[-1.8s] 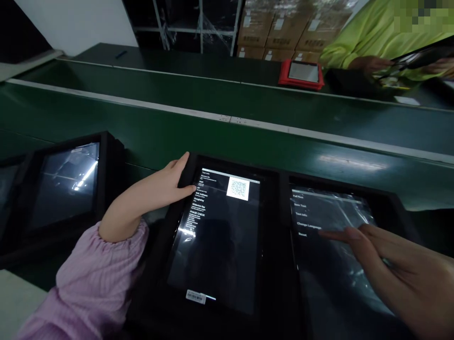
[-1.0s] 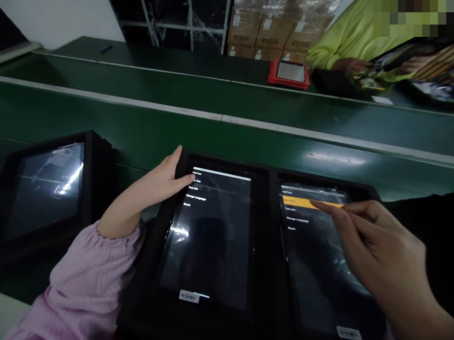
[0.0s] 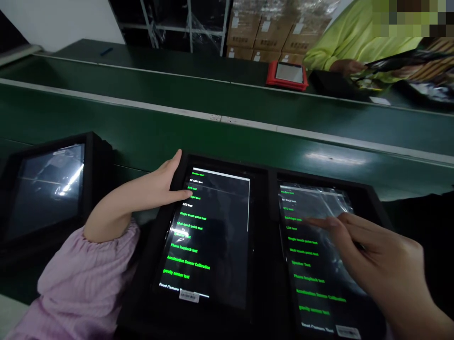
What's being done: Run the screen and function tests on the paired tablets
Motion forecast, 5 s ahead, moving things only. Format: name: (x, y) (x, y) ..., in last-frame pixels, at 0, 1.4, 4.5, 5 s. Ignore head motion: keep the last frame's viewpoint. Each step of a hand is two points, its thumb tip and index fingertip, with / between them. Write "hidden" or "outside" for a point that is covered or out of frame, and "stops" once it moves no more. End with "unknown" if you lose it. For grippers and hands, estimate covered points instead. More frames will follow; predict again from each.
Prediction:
black foam tray with two tablets: (18, 200) hidden outside (264, 259)

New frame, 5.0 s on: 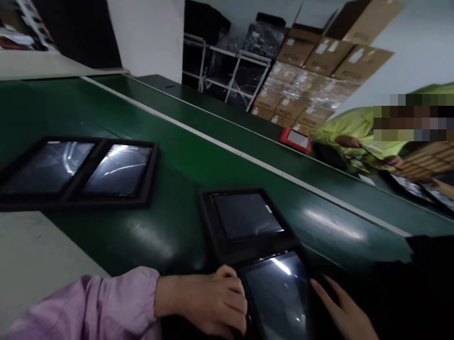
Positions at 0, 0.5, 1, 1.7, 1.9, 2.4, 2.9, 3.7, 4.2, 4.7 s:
black foam tray with two tablets: (259, 250) (248, 246) (248, 246) (248, 246) (248, 246) (248, 246) (248, 246) (248, 246) (248, 246) (234, 255)
left hand: (239, 334)/(233, 324) (183, 217)/(183, 205) (235, 243)/(233, 215) (244, 206)/(247, 185) (242, 206)/(244, 185) (239, 211)/(248, 188) (242, 209)/(247, 188) (250, 194)/(249, 182) (248, 191)/(246, 184) unknown

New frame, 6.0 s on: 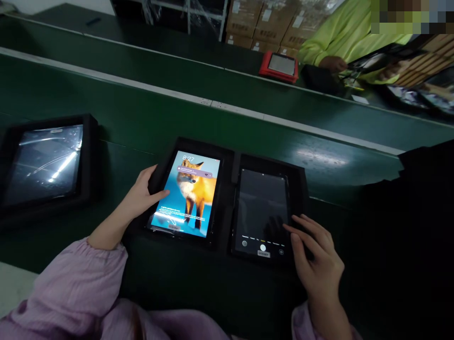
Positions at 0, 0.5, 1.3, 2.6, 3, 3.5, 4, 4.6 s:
left hand: (170, 188)/(159, 165) (162, 166)/(160, 156) (160, 164)/(161, 158) stops
right hand: (293, 233)/(284, 226) (289, 253)/(275, 250) (280, 251)/(269, 245) (275, 252)/(265, 249) (277, 249)/(268, 241) (275, 248)/(269, 237) (273, 237)/(269, 227) (258, 233)/(252, 220)

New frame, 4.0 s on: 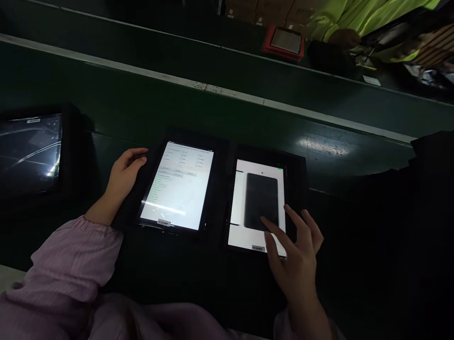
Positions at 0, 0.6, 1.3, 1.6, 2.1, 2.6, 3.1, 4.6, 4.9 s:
left hand: (146, 158)/(149, 151) (146, 159)/(149, 152) (147, 159)/(150, 152) (148, 161)/(149, 153) (159, 221)/(142, 173) (157, 196)/(137, 169) (153, 194)/(137, 170) (151, 172)/(144, 159) (141, 146)/(146, 142)
right hand: (266, 232)/(263, 221) (250, 228)/(245, 215) (249, 228)/(242, 216) (266, 242)/(255, 240) (280, 241)/(270, 233) (276, 249)/(264, 247) (276, 241)/(266, 233) (295, 250)/(275, 218) (293, 198)/(281, 194)

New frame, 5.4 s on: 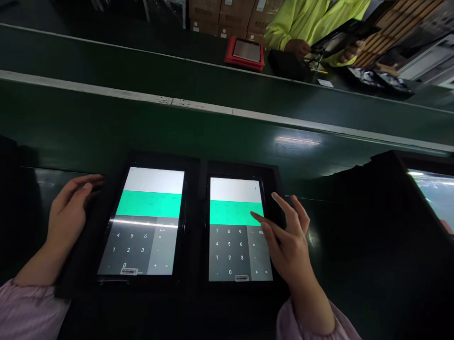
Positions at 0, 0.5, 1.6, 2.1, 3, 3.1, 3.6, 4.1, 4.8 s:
right hand: (262, 224)/(250, 215) (254, 239)/(240, 237) (266, 229)/(254, 224) (232, 270)/(220, 278) (275, 232)/(260, 229) (281, 230)/(266, 226) (228, 253)/(219, 236) (274, 226)/(261, 218) (262, 229)/(251, 218)

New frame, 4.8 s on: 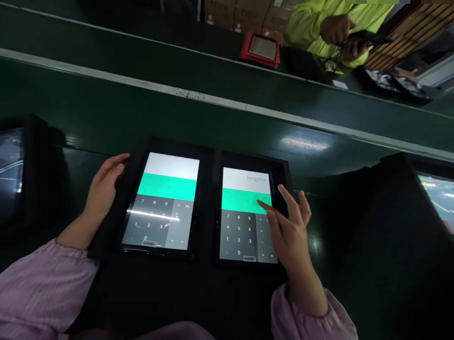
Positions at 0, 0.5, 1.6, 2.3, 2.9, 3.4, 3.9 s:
left hand: (124, 166)/(129, 157) (134, 178)/(138, 164) (155, 205)/(139, 166) (139, 194)/(140, 167) (132, 180)/(133, 159) (138, 171)/(135, 150) (137, 172)/(135, 150)
right hand: (271, 215)/(260, 206) (186, 208)/(182, 198) (195, 206)/(184, 203) (188, 205)/(183, 198) (233, 201)/(228, 197) (250, 198)/(239, 194) (230, 208)/(217, 204)

